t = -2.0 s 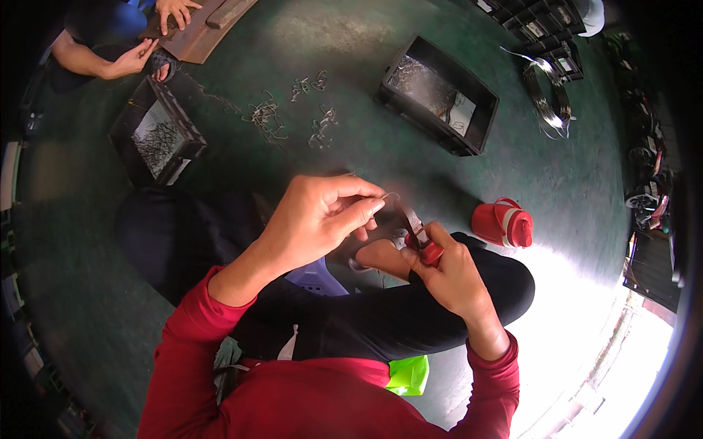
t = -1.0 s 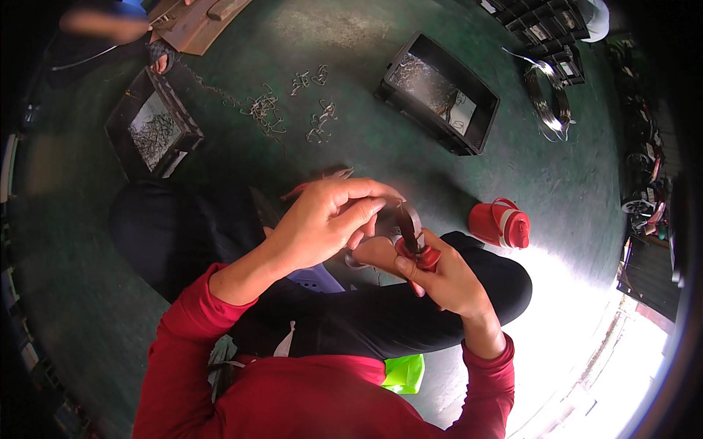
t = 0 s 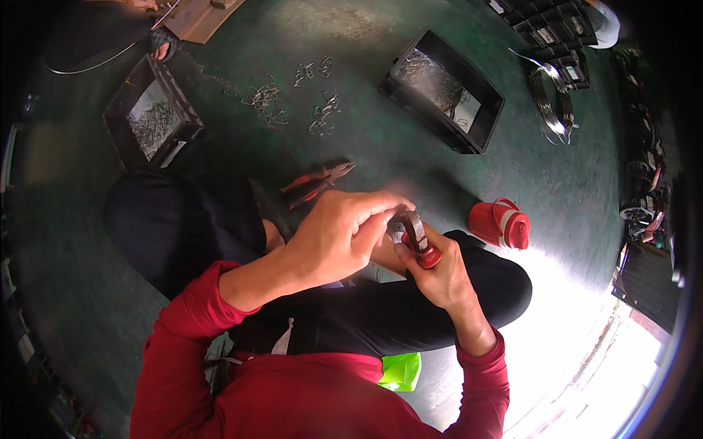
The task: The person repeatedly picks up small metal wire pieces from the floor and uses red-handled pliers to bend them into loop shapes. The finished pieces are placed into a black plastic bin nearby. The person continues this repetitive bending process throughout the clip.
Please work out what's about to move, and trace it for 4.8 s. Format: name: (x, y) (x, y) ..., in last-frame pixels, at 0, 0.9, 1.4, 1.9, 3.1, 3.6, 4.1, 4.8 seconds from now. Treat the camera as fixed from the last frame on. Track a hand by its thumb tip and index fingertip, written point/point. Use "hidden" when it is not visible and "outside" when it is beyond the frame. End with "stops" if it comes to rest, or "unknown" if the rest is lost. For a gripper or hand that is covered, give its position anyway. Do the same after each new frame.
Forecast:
red-handled cutting pliers: (421, 241) (427, 227) (425, 221) (422, 223) (464, 220) (446, 217) (450, 202) (420, 226)
small bent metal wire piece: (400, 212) (395, 187) (392, 191) hidden hidden hidden hidden hidden
small bent metal wire piece: hidden hidden hidden hidden hidden hidden (352, 63) (402, 178)
left hand: (385, 211)/(406, 207) (380, 200)/(394, 167) (374, 178)/(372, 201) (390, 189)/(368, 231) (428, 88)/(412, 96) (268, 87)/(261, 87) (345, 66)/(349, 70) (389, 171)/(401, 175)
right hand: (399, 249)/(405, 240) (407, 241)/(415, 229) (409, 236)/(422, 231) (415, 228)/(430, 219) (457, 228)/(468, 225) (442, 227)/(455, 216) (445, 211)/(458, 203) (408, 247)/(414, 231)

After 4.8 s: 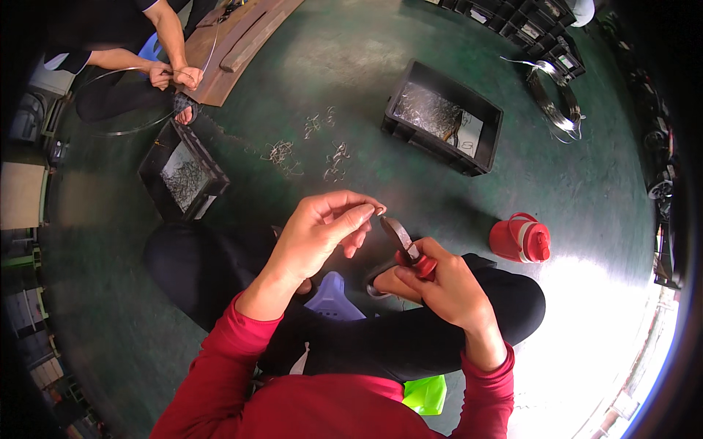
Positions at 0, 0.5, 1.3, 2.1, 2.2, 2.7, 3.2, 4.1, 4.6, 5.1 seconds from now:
red-handled cutting pliers: (412, 252) (405, 257) (425, 274) (420, 266) (420, 262) (380, 292) (370, 296) (403, 271) (413, 263) (412, 270)
small bent metal wire piece: (380, 212) (368, 222) (388, 251) (380, 247) (381, 240) (349, 220) (340, 233) (359, 232) (358, 239) (364, 240)
left hand: (366, 208)/(381, 209) (357, 221)/(372, 222) (375, 268)/(394, 241) (367, 257)/(388, 232) (368, 251)/(388, 228) (343, 223)/(355, 212) (335, 230)/(345, 220) (343, 239)/(350, 224) (342, 248)/(368, 235) (347, 248)/(373, 236)
right hand: (401, 272)/(409, 258) (392, 277)/(403, 264) (402, 281)/(415, 275) (405, 268)/(414, 254) (404, 263)/(416, 252) (363, 306)/(355, 304) (357, 312)/(343, 315) (386, 288)/(400, 275) (404, 276)/(428, 255) (404, 288)/(414, 271)

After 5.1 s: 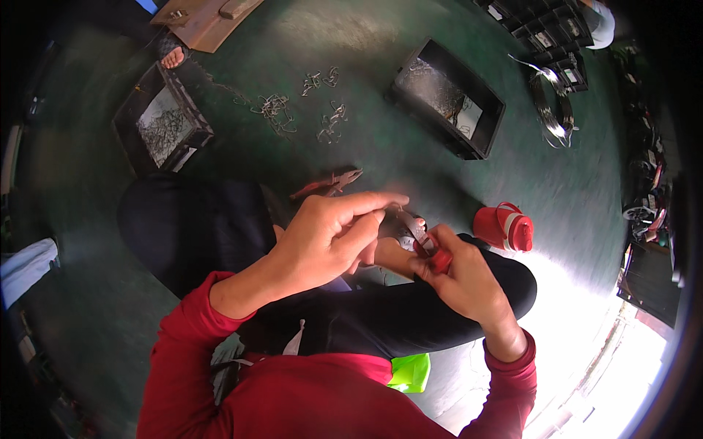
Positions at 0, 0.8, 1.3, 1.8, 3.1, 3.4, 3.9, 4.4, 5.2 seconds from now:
red-handled cutting pliers: (427, 245) (431, 260) (427, 256) (426, 237) (451, 223) (450, 226) (445, 229) (444, 236) (456, 230)
small bent metal wire piece: (393, 207) (399, 226) (395, 225) (398, 204) hidden hidden hidden hidden hidden
left hand: (376, 214)/(401, 204) (382, 228)/(408, 223) (379, 227)/(403, 218) (375, 203)/(391, 191) (328, 103)/(329, 99) (334, 121)/(337, 115) (339, 113)/(337, 111) (344, 127)/(343, 124) (396, 111)/(397, 117)
right hand: (418, 262)/(429, 245) (408, 271)/(418, 261) (405, 259)/(420, 255) (417, 247)/(427, 237) (444, 231)/(455, 220) (443, 233)/(454, 222) (443, 237)/(453, 220) (449, 246)/(454, 225) (454, 241)/(462, 226)

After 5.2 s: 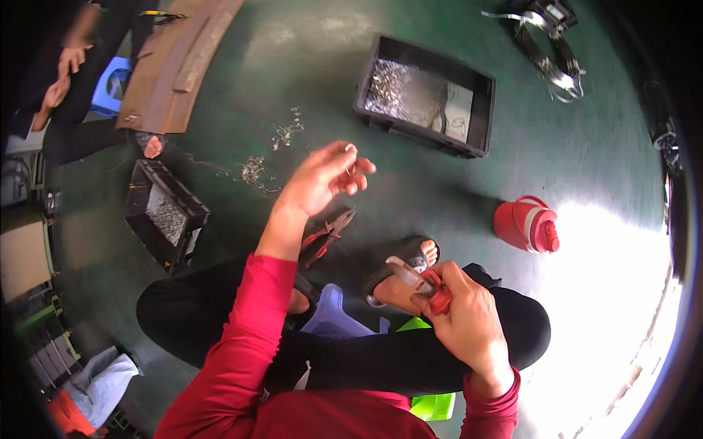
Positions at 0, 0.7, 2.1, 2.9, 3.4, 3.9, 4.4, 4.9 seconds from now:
red-handled cutting pliers: (428, 289) (371, 325) (397, 330) (397, 313) (397, 314) (398, 310) (384, 306) (357, 355)
small bent metal wire piece: (351, 168) (305, 318) (348, 321) (342, 307) (337, 316) (330, 316) (321, 284) (303, 298)
left hand: (348, 153)/(354, 158) (289, 322)/(310, 312) (329, 328)/(358, 313) (325, 315)/(339, 303) (322, 324)/(335, 311) (325, 329)/(331, 315) (311, 295)/(322, 284) (297, 306)/(302, 289)
right hand: (427, 301)/(435, 282) (353, 349)/(367, 325) (372, 342)/(387, 327) (376, 320)/(392, 311) (376, 317)/(392, 310) (378, 303)/(396, 304) (363, 332)/(379, 317) (340, 376)/(331, 363)

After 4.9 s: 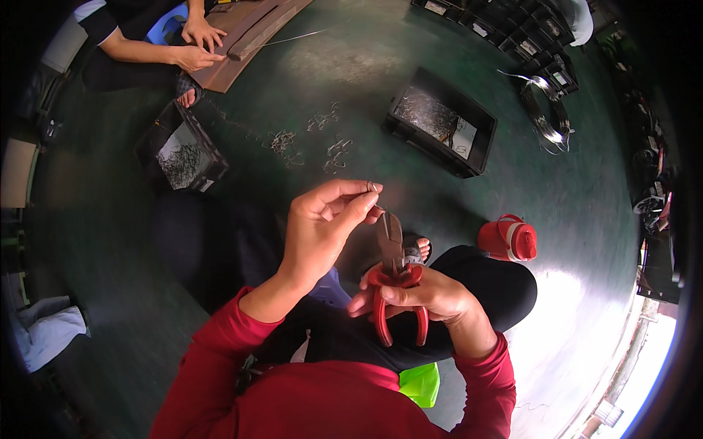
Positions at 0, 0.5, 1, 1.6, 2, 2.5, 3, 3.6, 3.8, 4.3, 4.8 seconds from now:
red-handled cutting pliers: (398, 271) (416, 246) (414, 244) (418, 255) (418, 254) (417, 254) (424, 233) (444, 219) (432, 225) (424, 229) (406, 245)
small bent metal wire piece: (375, 194) (374, 202) (380, 211) (385, 223) (384, 226) (386, 228) (380, 201) (392, 185) (394, 195) (386, 194) (379, 192)
left hand: (369, 199)/(375, 188) (344, 175)/(370, 190) (364, 214)/(385, 208) (366, 221)/(393, 218) (372, 226)/(397, 222) (372, 232)/(395, 222) (373, 210)/(383, 209) (387, 189)/(395, 196) (386, 199)/(399, 206) (378, 198)/(380, 201) (370, 191)/(374, 184)
right hand: (383, 288)/(363, 289) (398, 259)/(413, 249) (396, 262)/(408, 250) (395, 272)/(401, 265) (392, 273)/(402, 265) (392, 268)/(399, 261) (413, 257)/(417, 244) (430, 234)/(437, 220) (420, 241)/(427, 222) (412, 249)/(419, 230) (385, 260)/(392, 249)

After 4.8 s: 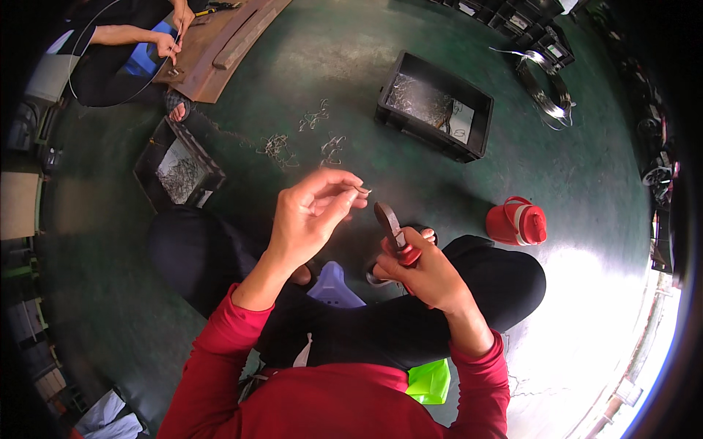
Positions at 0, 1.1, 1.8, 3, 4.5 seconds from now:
red-handled cutting pliers: (400, 241) (405, 232) (394, 237) (395, 255) (452, 232)
left hand: (353, 190)/(357, 183) (348, 193)/(347, 189) (350, 189)/(374, 187) (351, 182)/(373, 175) (335, 138)/(331, 137)
right hand: (379, 259)/(387, 246) (412, 246)/(416, 218) (386, 252)/(407, 236) (378, 272)/(372, 276) (436, 235)/(426, 232)

